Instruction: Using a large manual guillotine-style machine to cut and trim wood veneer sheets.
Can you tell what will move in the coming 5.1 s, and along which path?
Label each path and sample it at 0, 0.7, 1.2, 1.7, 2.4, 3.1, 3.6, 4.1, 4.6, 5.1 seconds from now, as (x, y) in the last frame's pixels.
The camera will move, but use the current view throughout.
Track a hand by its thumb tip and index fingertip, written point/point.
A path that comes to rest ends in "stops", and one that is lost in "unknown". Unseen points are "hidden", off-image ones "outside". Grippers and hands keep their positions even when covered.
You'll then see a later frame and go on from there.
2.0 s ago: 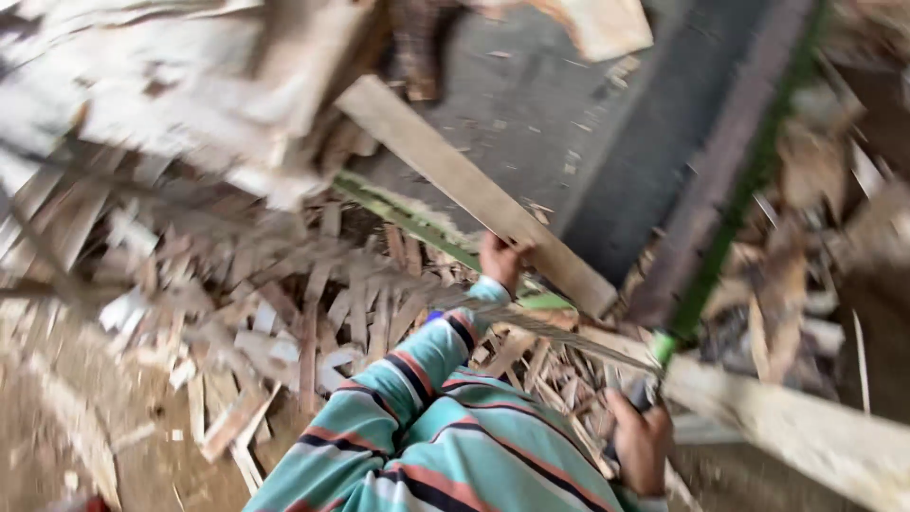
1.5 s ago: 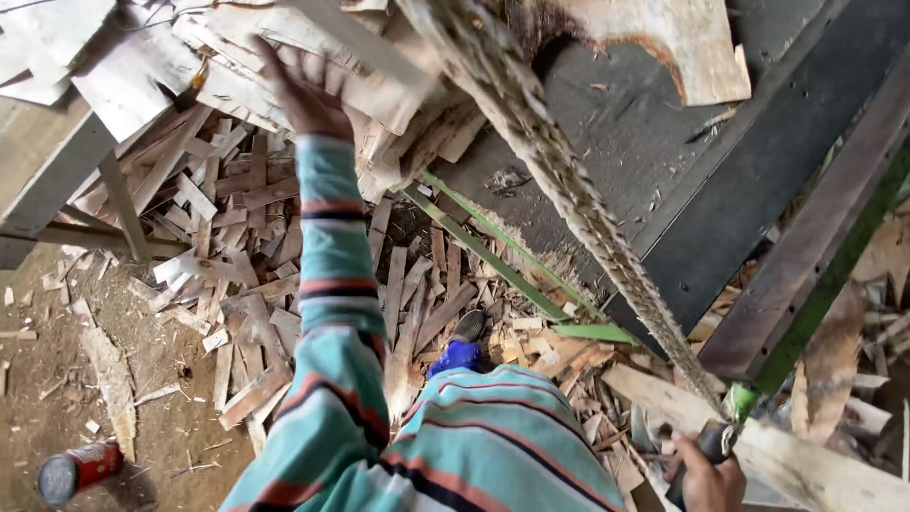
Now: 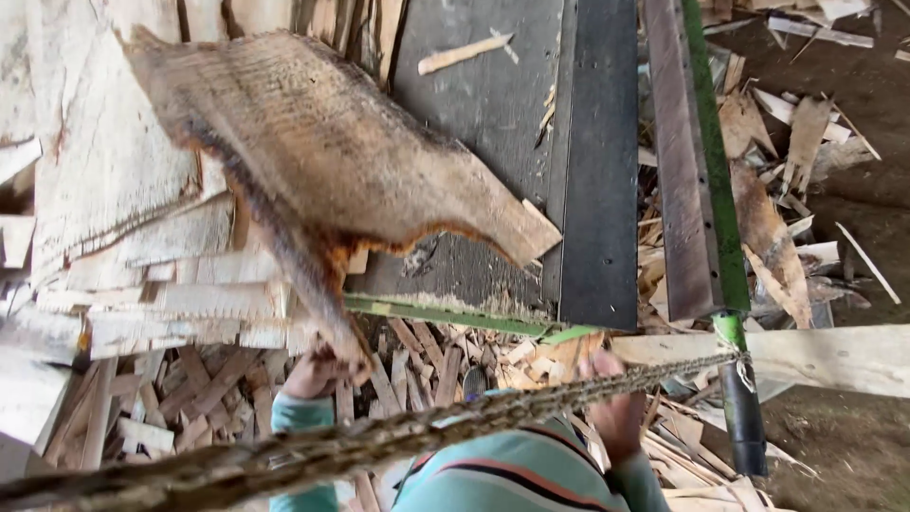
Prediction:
irregular bark-edged veneer sheet: (320, 156) (320, 172) (307, 186) (463, 192) (527, 209) (534, 180) (533, 177) (527, 169) (507, 167) (485, 217)
green guillotine blade arm with black handle: (697, 164) (697, 164) (697, 164) (697, 164) (697, 164) (681, 192) (666, 203) (675, 201) (672, 185) (682, 231)
left hand: (341, 361)/(350, 357) (307, 291)/(308, 288) (300, 298)/(295, 297) (367, 266)/(372, 259) (444, 283)/(466, 275) (406, 278)/(410, 236) (415, 262)/(421, 227) (416, 259)/(421, 228) (389, 289)/(389, 258) (377, 345)/(375, 315)
right hand: (584, 367)/(589, 359) (513, 251)/(537, 223) (502, 282)/(518, 265) (566, 327)/(556, 320) (418, 354)/(421, 332) (730, 409)/(685, 387) (658, 412)/(668, 396) (663, 406)/(675, 395) (645, 395)/(652, 401) (550, 338)/(539, 336)

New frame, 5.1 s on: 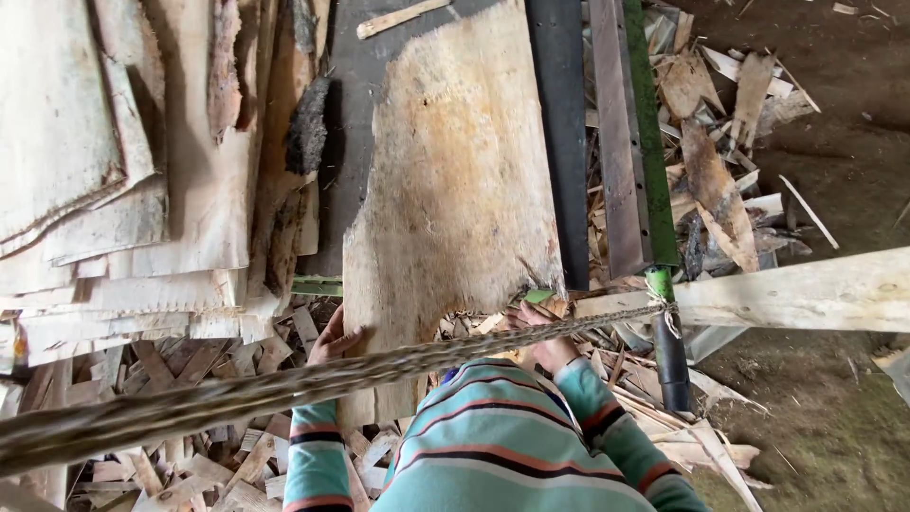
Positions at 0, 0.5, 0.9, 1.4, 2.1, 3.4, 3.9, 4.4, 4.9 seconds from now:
irregular bark-edged veneer sheet: (455, 185) (491, 145) (492, 112) (484, 161) (511, 147) (497, 133) (476, 186) (459, 202) (402, 203)
green guillotine blade arm with black handle: (630, 142) (630, 142) (630, 142) (630, 142) (660, 173) (610, 145) (630, 161) (636, 171) (645, 184)
left hand: (358, 329)/(354, 301) (454, 299)/(439, 268) (384, 212)/(441, 193) (409, 238)/(405, 223) (454, 219)/(446, 213) (445, 202)/(439, 198) (402, 238)/(407, 233) (442, 283)/(453, 284) (394, 255)/(382, 253)
right hand: (530, 307)/(519, 307) (519, 217)/(523, 236) (429, 220)/(435, 200) (588, 371)/(577, 358) (638, 362)/(648, 346) (609, 366)/(613, 359) (636, 361)/(646, 360) (634, 370)/(651, 352) (636, 376)/(654, 348)

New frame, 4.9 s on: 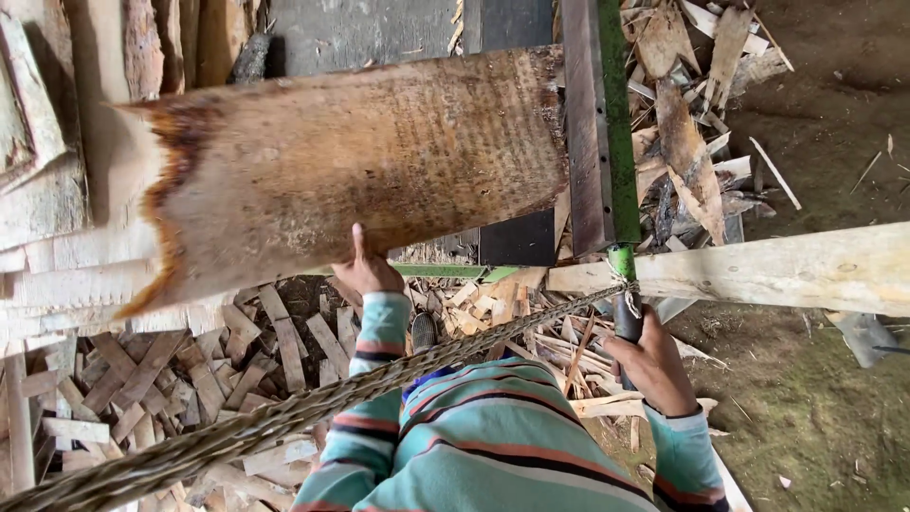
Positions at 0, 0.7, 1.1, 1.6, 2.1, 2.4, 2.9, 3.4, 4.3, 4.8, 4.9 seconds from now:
irregular bark-edged veneer sheet: (355, 171) (360, 111) (372, 124) (382, 126) (395, 115) (398, 108) (388, 118) (379, 120) (334, 117) (459, 178) (463, 183)
green guillotine blade arm with black handle: (600, 128) (572, 106) (575, 82) (577, 78) (586, 89) (592, 87) (576, 92) (585, 81) (592, 59) (590, 46) (587, 49)
left hand: (351, 227)/(339, 226) (328, 161)/(316, 160) (332, 167)/(314, 181) (359, 172)/(353, 178) (370, 152)/(358, 157) (376, 156)/(366, 161) (376, 165)/(372, 166) (377, 174)/(366, 175) (335, 163)/(323, 156) (376, 164)/(374, 152) (364, 187)/(358, 179)
right hand: (605, 337)/(622, 308) (588, 318)/(604, 300) (609, 314)/(625, 296) (585, 316)/(598, 306) (587, 317)/(606, 310) (586, 319)/(606, 318) (594, 315)/(617, 306) (607, 314)/(632, 304) (598, 322)/(618, 318) (593, 311)/(608, 314) (597, 308)/(609, 308)

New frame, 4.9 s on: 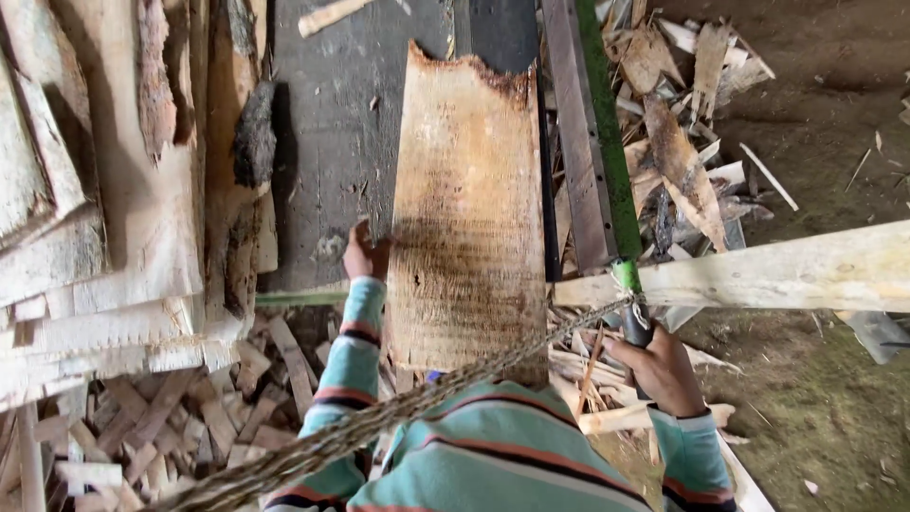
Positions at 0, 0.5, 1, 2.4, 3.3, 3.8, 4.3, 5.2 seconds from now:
irregular bark-edged veneer sheet: (469, 216) (461, 192) (402, 144) (384, 158) (390, 163) (379, 169) (378, 158) (364, 178)
green guillotine blade arm with black handle: (590, 135) (514, 142) (491, 156) (556, 170) (546, 161) (560, 181) (551, 196) (499, 186)
left hand: (374, 227)/(368, 218) (394, 323)/(397, 320) (383, 284)/(409, 275) (299, 220)/(300, 217) (319, 219)/(320, 215) (318, 219)/(324, 213) (319, 212)/(323, 209) (274, 215)/(277, 209)
right hand: (607, 340)/(619, 338) (605, 330)/(619, 329) (606, 330)/(617, 328) (597, 340)/(610, 331) (576, 341)/(595, 344) (599, 335)/(620, 331) (610, 343)/(628, 325) (576, 323)/(602, 295)

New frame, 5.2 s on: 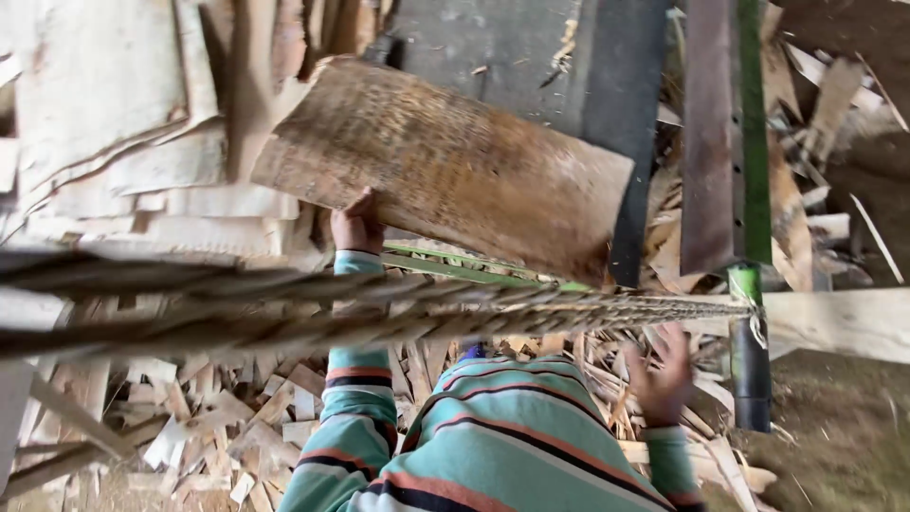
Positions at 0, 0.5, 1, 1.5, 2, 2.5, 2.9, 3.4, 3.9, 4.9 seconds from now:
irregular bark-edged veneer sheet: (448, 171) (478, 130) (531, 168) (523, 184) (521, 177) (508, 198) (450, 185) (70, 224) hidden hidden
left hand: (361, 191)/(365, 186) (365, 123)/(347, 92) (435, 256)/(420, 234) (428, 276)/(435, 264) (424, 283)/(430, 299) (396, 288)/(431, 278) (450, 311)/(446, 291) (54, 300)/(93, 281) (287, 242)/(282, 236) (243, 251)/(258, 237)
right hand: (637, 344)/(668, 321) (595, 300)/(600, 296) (578, 296)/(575, 286) (564, 318)/(560, 312) (560, 308)/(559, 300) (576, 327)/(569, 324) (569, 321)/(566, 303) (361, 267)/(349, 224) (487, 317)/(481, 311) (394, 281)/(389, 276)

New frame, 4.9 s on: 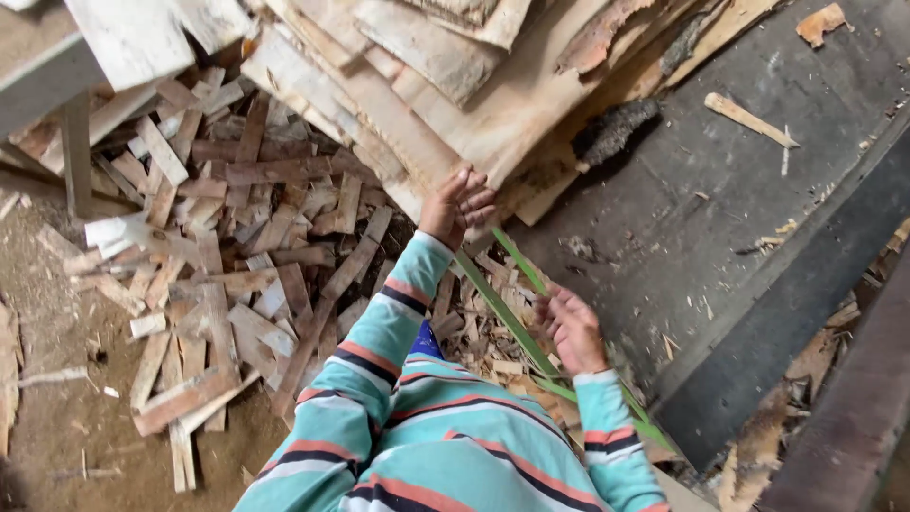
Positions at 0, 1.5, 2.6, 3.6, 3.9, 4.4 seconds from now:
large folded pale veneer sheet: (469, 14) outside outside (536, 6) (551, 42) (582, 123)
left hand: (463, 172)/(471, 167) (422, 124)/(430, 127) (466, 186)/(464, 164) (480, 204)/(488, 208) (523, 271)/(528, 246) (514, 308)/(528, 280)
right hand: (556, 303)/(547, 291) (516, 103)/(538, 113) (467, 195)/(524, 179) (497, 209)/(536, 194) (603, 271)/(619, 246) (560, 328)/(608, 312)

